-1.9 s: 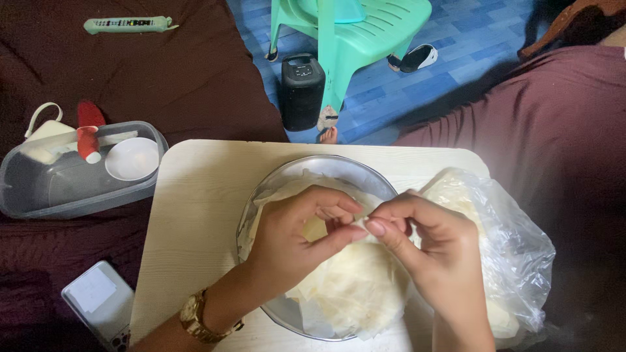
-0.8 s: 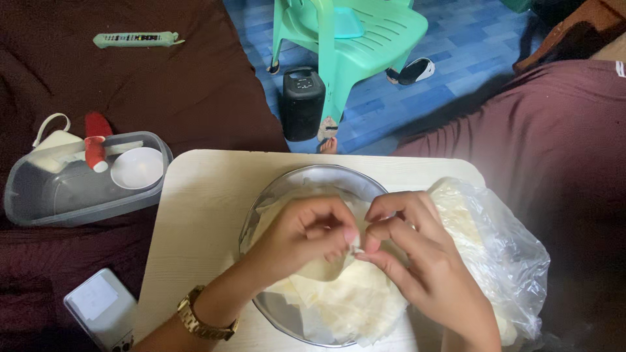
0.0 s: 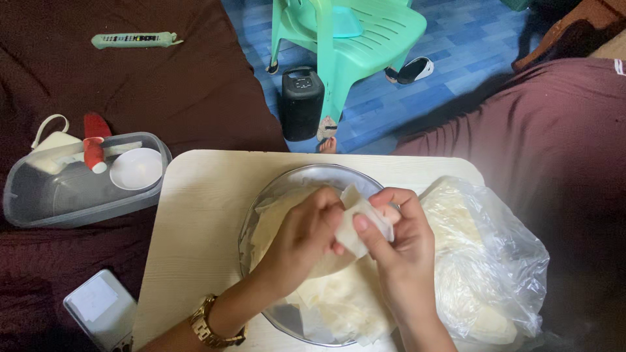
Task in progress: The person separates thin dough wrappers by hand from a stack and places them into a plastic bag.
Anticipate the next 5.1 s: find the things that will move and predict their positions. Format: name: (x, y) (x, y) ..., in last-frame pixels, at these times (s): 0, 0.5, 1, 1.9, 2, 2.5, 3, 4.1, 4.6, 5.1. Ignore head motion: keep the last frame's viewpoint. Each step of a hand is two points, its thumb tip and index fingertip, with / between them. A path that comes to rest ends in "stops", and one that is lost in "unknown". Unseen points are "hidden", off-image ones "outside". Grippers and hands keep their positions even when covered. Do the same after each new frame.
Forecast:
thin dough wrapper: (366, 225) (405, 204) (471, 185) (337, 228) (315, 235) hidden hidden hidden hidden hidden
thin dough wrapper: (331, 258) (329, 199) (294, 168) (191, 139) (191, 138) (320, 209) (341, 241) (351, 222) (350, 225) (349, 241)
left hand: (339, 208)/(343, 224) (291, 181)/(318, 200) (197, 137)/(232, 147) (138, 119)/(175, 99) (136, 123)/(172, 101) (328, 222)/(335, 207) (348, 237)/(350, 227) (352, 240)/(346, 235) (353, 243)/(347, 236) (350, 230)/(346, 223)
right hand: (360, 223)/(371, 207) (425, 197)/(446, 180) (549, 201)/(572, 191) (405, 201)/(405, 182) (376, 219)/(379, 196) (365, 231)/(366, 212) (367, 234)/(370, 224) (365, 243)/(365, 232) (366, 241)/(368, 233) (360, 228)/(367, 223)

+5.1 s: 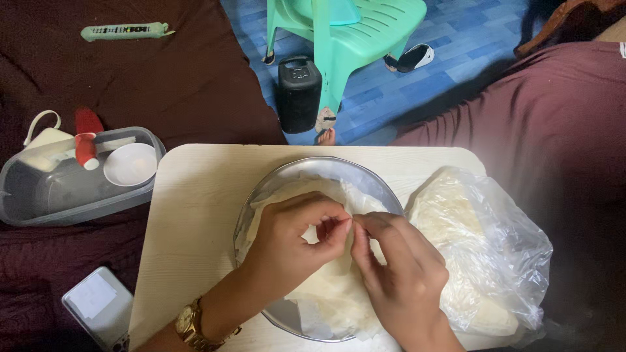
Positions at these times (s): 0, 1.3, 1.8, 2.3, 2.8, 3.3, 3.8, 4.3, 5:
thin dough wrapper: (346, 240) (346, 243) (340, 240) (328, 241) (334, 234) (330, 228) (331, 236) (315, 194) (319, 215)
thin dough wrapper: hidden hidden (356, 209) (364, 214) (358, 228) (367, 214) (359, 234) (370, 189) (367, 212)
left hand: (346, 228)/(343, 220) (358, 231)/(343, 222) (338, 224)/(332, 222) (327, 210)/(325, 219) (338, 211)/(322, 225) (334, 207)/(330, 219) (342, 201)/(324, 215) (300, 175)/(284, 203) (320, 178)/(321, 198)
right hand: (357, 226)/(363, 221) (360, 228)/(367, 223) (364, 227)/(374, 216) (377, 206)/(376, 224) (362, 223)/(381, 216) (355, 212)/(368, 193) (355, 202)/(356, 196) (399, 176)/(403, 175) (364, 188)/(367, 190)

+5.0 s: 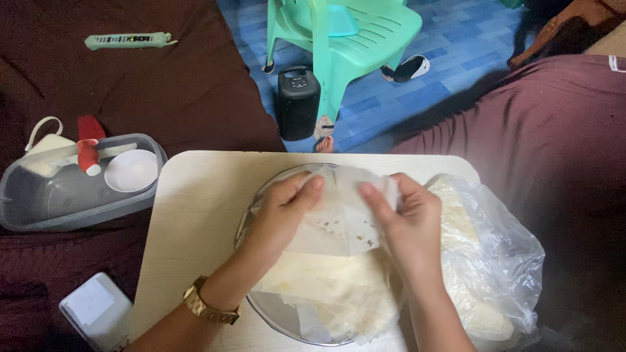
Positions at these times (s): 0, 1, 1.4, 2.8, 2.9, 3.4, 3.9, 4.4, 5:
thin dough wrapper: (319, 217) (271, 178) (269, 171) (320, 205) (323, 203) (319, 220) (298, 221) stops
thin dough wrapper: (366, 213) (529, 192) (353, 197) hidden hidden hidden hidden hidden hidden
clear plastic bag of wrappers: (481, 258) (481, 258) (481, 258) (481, 258) (481, 258) (481, 258) (481, 258) (481, 258) (480, 273)
left hand: (320, 181)/(320, 200) (239, 141)/(250, 158) (234, 138)/(237, 162) (302, 154)/(292, 163) (301, 155)/(293, 163) (306, 198)/(294, 179) (349, 265)/(359, 211) (349, 263)/(353, 212) (477, 305)/(448, 244)
right hand: (362, 190)/(366, 192) (566, 157)/(567, 161) (395, 157)/(398, 162) (361, 204)/(359, 196) (367, 201)/(364, 191) (357, 238)/(360, 209) (426, 230)/(448, 184) (405, 258)/(427, 192) (518, 223)/(542, 199)

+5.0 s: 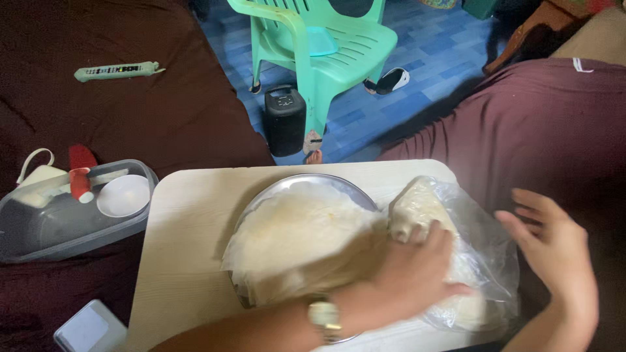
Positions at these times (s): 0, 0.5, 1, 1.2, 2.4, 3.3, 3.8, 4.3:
clear plastic bag of wrappers: (462, 256) (453, 255) (443, 223) (436, 210) (431, 219) (431, 220) (429, 225) (432, 226)
half-round stack of dough wrappers: hidden hidden hidden hidden (430, 289) (437, 278) (432, 277) (491, 245)
left hand: (468, 295)/(437, 240) (461, 223)/(460, 228) (468, 194)/(459, 186) (491, 253)/(505, 244) (433, 286)/(427, 277) (427, 287)/(437, 272) (439, 276)/(445, 276) (512, 232)/(515, 226)
right hand: (500, 217)/(519, 193) (512, 260)/(503, 253) (454, 282)/(461, 225) (458, 300)/(464, 244) (445, 284)/(456, 261) (440, 279)/(446, 228) (447, 293)/(455, 247) (509, 279)/(507, 232)

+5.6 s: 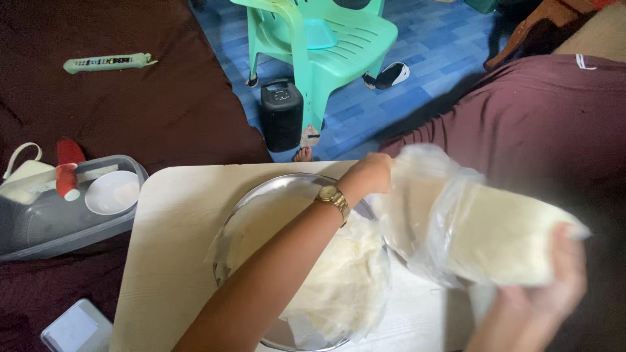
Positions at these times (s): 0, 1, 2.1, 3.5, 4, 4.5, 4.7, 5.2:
clear plastic bag of wrappers: (425, 213) (455, 211) stops
half-round stack of dough wrappers: (504, 235) (465, 312) (345, 200) (363, 229) (357, 229) (356, 230) (358, 230) (354, 223)
left hand: (387, 185)/(382, 178) (431, 273)/(442, 231) (293, 180)/(325, 182) (361, 222)/(349, 229) (360, 227)/(342, 227) (365, 233)/(346, 234) (370, 244)/(359, 231) (351, 225)/(346, 226)
right hand: (563, 226)/(533, 210) (503, 180)/(470, 163) (386, 199)/(375, 176) (376, 229)/(383, 217) (375, 221)/(385, 219) (367, 225)/(375, 218) (370, 226)/(377, 219) (377, 209)/(387, 206)

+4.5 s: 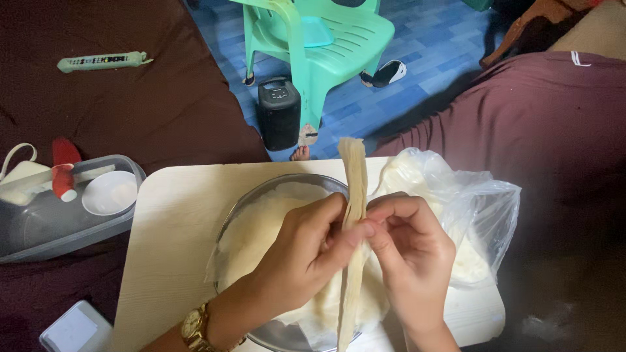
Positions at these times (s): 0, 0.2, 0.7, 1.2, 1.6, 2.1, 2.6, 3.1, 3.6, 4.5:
half-round stack of dough wrappers: (354, 230) (356, 230) (352, 223) (354, 224) (340, 223) (343, 225) (342, 224) (340, 211) (337, 216) (279, 161)
left hand: (363, 233)/(344, 234) (369, 245)/(357, 230) (349, 225)/(344, 225) (343, 227)/(358, 223) (366, 257)/(347, 187) (336, 217)/(319, 205) (343, 219)/(324, 208) (325, 206)/(311, 202) (333, 197)/(324, 195) (214, 144)/(238, 147)
right hand: (365, 225)/(373, 217) (368, 225)/(375, 219) (375, 208)/(385, 205) (375, 209)/(392, 206) (346, 227)/(361, 222) (357, 216)/(365, 212) (361, 209)/(368, 204) (380, 198)/(385, 200) (366, 211)/(378, 208) (396, 183)/(395, 174)

